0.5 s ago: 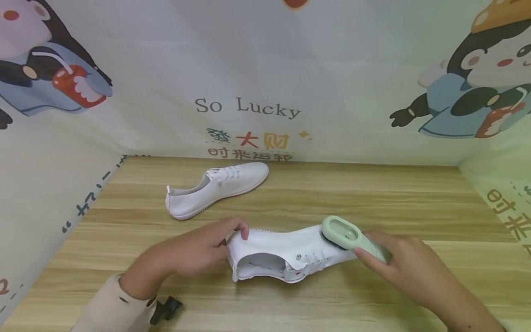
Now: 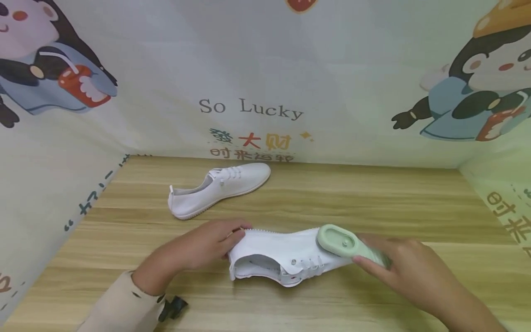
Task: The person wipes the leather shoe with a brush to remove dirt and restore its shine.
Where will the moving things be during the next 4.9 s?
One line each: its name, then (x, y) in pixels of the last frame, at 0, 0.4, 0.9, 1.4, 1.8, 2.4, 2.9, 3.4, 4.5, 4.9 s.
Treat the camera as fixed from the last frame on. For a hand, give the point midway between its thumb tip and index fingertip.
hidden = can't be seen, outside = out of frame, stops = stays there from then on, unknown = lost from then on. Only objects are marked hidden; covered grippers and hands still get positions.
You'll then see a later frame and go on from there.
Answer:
white leather shoe: (292, 254) (290, 256) (290, 263) stops
light green shoe brush: (354, 248) (347, 249) (330, 256) (297, 265) (301, 263) (346, 253) (344, 252) (312, 260) (295, 266) (335, 258)
left hand: (245, 227) (243, 232) (245, 232) (245, 236) stops
right hand: (339, 242) (332, 241) (315, 247) (285, 255) (288, 255) (332, 246) (329, 244) (298, 249) (287, 255) (327, 254)

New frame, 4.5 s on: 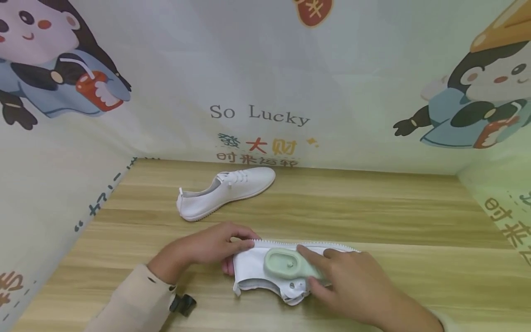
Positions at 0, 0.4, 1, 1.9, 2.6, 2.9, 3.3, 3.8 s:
light green shoe brush: (302, 267) (341, 258) (368, 257) (300, 271) (332, 264) (350, 263) (372, 264) (356, 261)
right hand: (294, 256) (333, 255) (358, 254) (293, 265) (324, 259) (342, 260) (360, 260) (346, 256)

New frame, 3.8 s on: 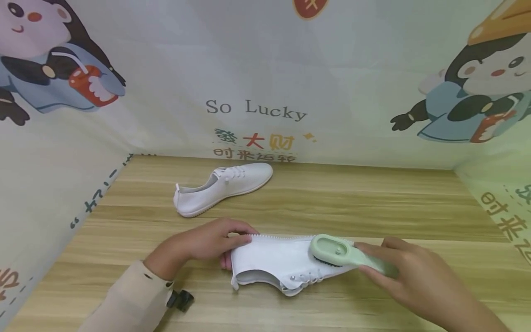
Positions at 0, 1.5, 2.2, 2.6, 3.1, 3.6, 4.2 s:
light green shoe brush: (353, 256) (310, 264) (363, 257) (349, 253) (310, 255) (291, 259) (338, 253)
right hand: (343, 251) (304, 259) (354, 254) (340, 251) (303, 250) (284, 254) (330, 250)

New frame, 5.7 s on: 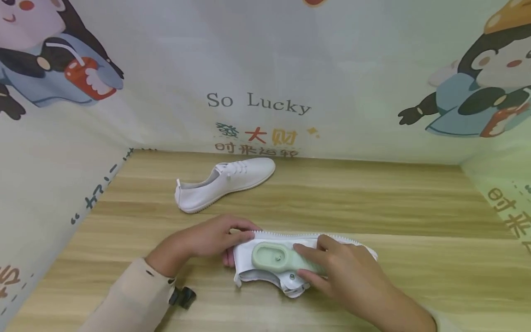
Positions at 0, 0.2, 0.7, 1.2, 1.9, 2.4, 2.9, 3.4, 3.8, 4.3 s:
white leather shoe: (299, 261) (300, 261) (298, 261) (299, 260) (298, 261) (298, 262) (300, 261) (298, 261) (303, 250) (307, 246)
light green shoe brush: (293, 260) (297, 261) (335, 257) (366, 261) (341, 257) (305, 256) (295, 259) (323, 261) (324, 260) (330, 260)
left hand: (253, 232) (252, 232) (252, 233) (252, 231) (252, 231) (252, 232) (252, 231) (252, 232) (254, 227) (251, 221)
right hand: (288, 255) (291, 254) (327, 254) (355, 257) (333, 254) (298, 252) (289, 252) (315, 256) (320, 254) (325, 254)

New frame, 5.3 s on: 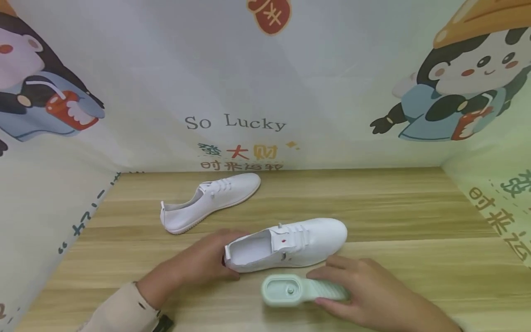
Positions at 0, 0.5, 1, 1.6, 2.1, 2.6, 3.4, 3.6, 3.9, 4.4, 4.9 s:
white leather shoe: (288, 245) (291, 238) (296, 214) (304, 193) stops
white leather shoe: (209, 202) (209, 202) (209, 202) (209, 202) (209, 202) (209, 202) (209, 201) (210, 200) (206, 211) (208, 242) (247, 258)
left hand: (243, 250) (246, 255) (256, 237) (267, 214) (264, 208) (206, 205) (185, 214) (184, 217) (179, 227) (172, 248) (204, 262)

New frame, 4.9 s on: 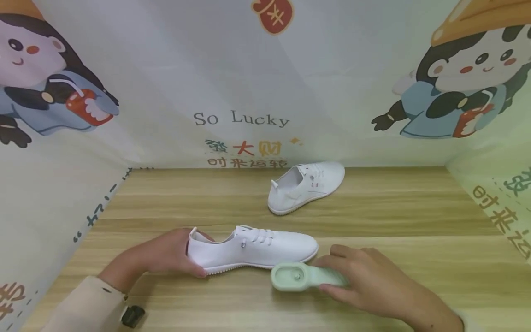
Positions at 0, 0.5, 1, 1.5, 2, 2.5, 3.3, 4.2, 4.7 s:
white leather shoe: (251, 251) (278, 260) (294, 263) (298, 255) (298, 257) (301, 255) stops
light green shoe brush: (310, 277) (312, 271) (307, 269) (306, 255) (299, 257) (283, 256) (321, 255) (290, 261) (286, 263)
left hand: (209, 253) (231, 266) (246, 268) (253, 244) (257, 255) stops
right hand: (306, 270) (306, 265) (302, 260) (300, 250) (293, 252) (277, 252) (313, 251) (285, 258) (281, 258)

